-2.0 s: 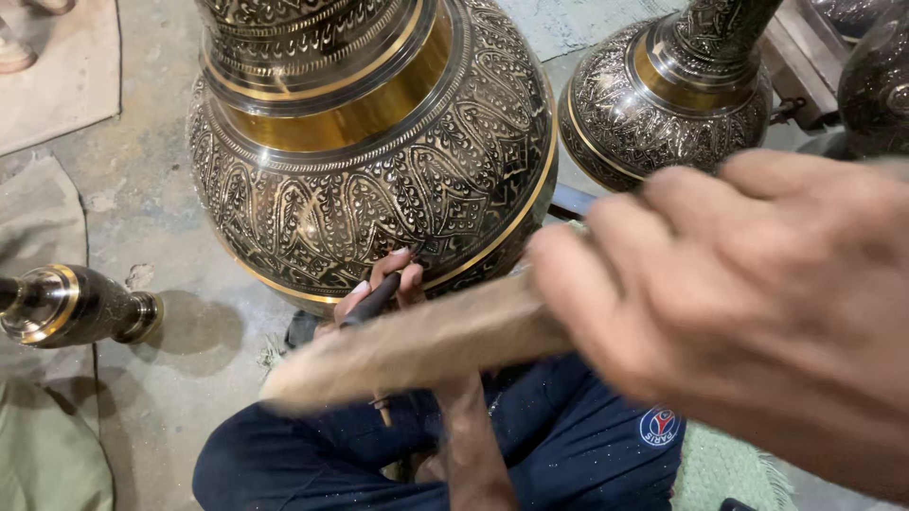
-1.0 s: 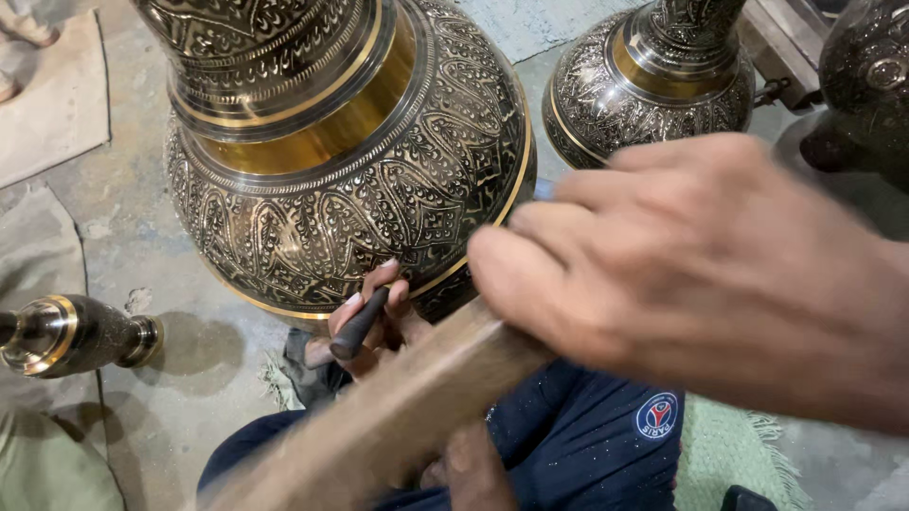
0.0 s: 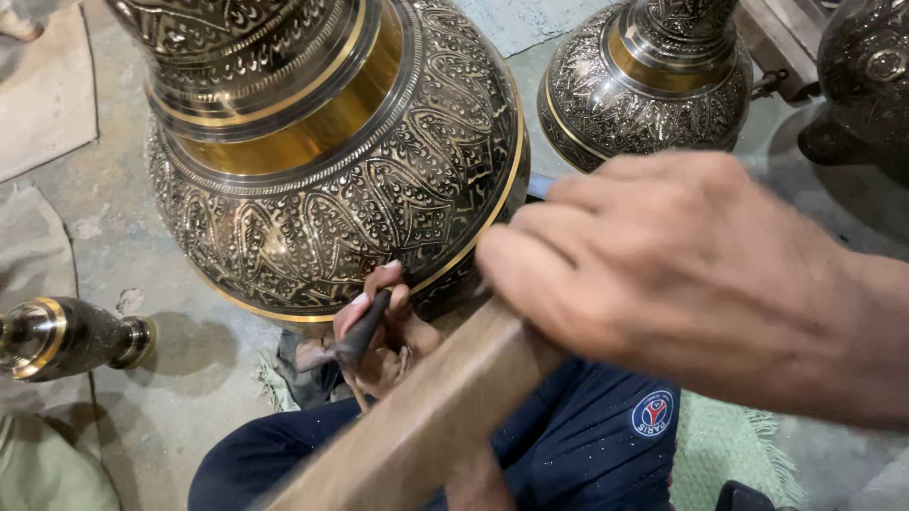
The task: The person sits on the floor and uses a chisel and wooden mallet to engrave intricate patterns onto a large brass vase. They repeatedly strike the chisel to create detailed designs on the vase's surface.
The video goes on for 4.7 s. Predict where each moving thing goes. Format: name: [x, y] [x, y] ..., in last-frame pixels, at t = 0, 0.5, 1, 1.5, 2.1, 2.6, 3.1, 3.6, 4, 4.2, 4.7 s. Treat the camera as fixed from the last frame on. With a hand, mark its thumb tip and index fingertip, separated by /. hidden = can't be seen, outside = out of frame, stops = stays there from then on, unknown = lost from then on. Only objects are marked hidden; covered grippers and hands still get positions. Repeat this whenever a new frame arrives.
wooden mallet stick: [440, 405] [430, 368] [546, 167] [617, 213] [617, 191] [765, 219] [636, 297] [601, 328] [589, 363] [638, 428] [526, 351]
dark metal chisel: [365, 324] [379, 317] [201, 415] [242, 346] [187, 297] [307, 314] [345, 316] [349, 330] [361, 345] [366, 352] [361, 344]
left hand: [390, 298]/[345, 301] [374, 312]/[331, 311] [234, 385]/[195, 397] [279, 341]/[220, 330] [226, 322]/[188, 283] [298, 328]/[284, 285] [317, 314]/[324, 291] [317, 321]/[347, 300] [329, 336]/[364, 318] [333, 339]/[370, 326] [349, 347]/[389, 330]
right hand: [558, 286]/[575, 266] [568, 271]/[588, 259] [612, 249]/[616, 215] [631, 297]/[641, 274] [653, 307]/[651, 271] [736, 387]/[744, 346] [640, 395]/[668, 379] [542, 361]/[559, 338] [535, 352]/[544, 339] [523, 362]/[527, 344] [526, 347]/[535, 340]

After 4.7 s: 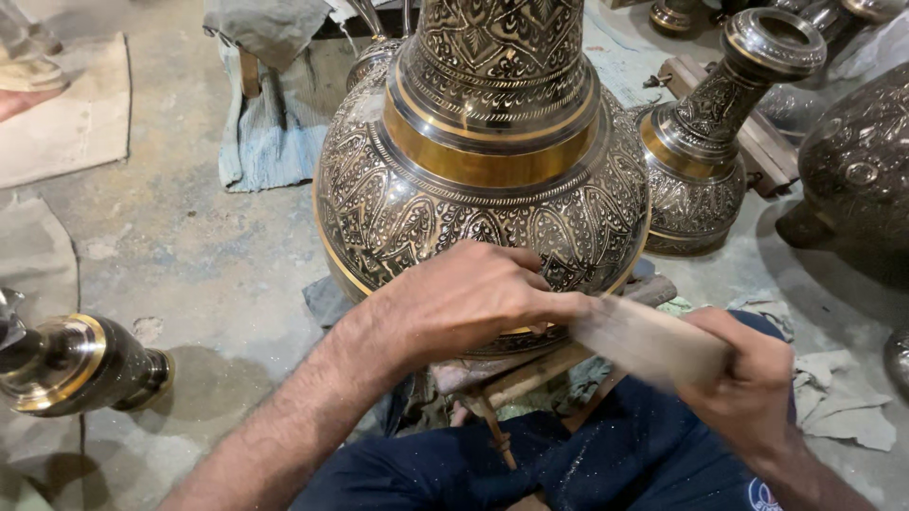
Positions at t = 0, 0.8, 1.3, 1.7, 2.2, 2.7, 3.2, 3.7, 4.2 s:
wooden mallet stick: [660, 348] [665, 367] [814, 368] [768, 371] [728, 370] [665, 336] [833, 400] [655, 343] [784, 242]
dark metal chisel: [568, 312] [570, 321] [551, 314] [549, 314] [544, 324] [527, 323] [536, 335] [510, 320] [570, 277]
left hand: [554, 315]/[606, 299] [525, 306]/[578, 295] [509, 310]/[559, 284] [504, 315]/[553, 285] [501, 322]/[550, 291] [495, 317]/[551, 292] [497, 324]/[549, 299] [479, 332]/[524, 311] [534, 293]/[566, 254]
right hand: [662, 343]/[671, 337] [668, 353]/[686, 340] [714, 346]/[728, 326] [723, 350]/[727, 322] [726, 352]/[721, 321] [747, 354]/[731, 312] [738, 349]/[730, 311] [723, 355]/[721, 319] [761, 378]/[756, 342]

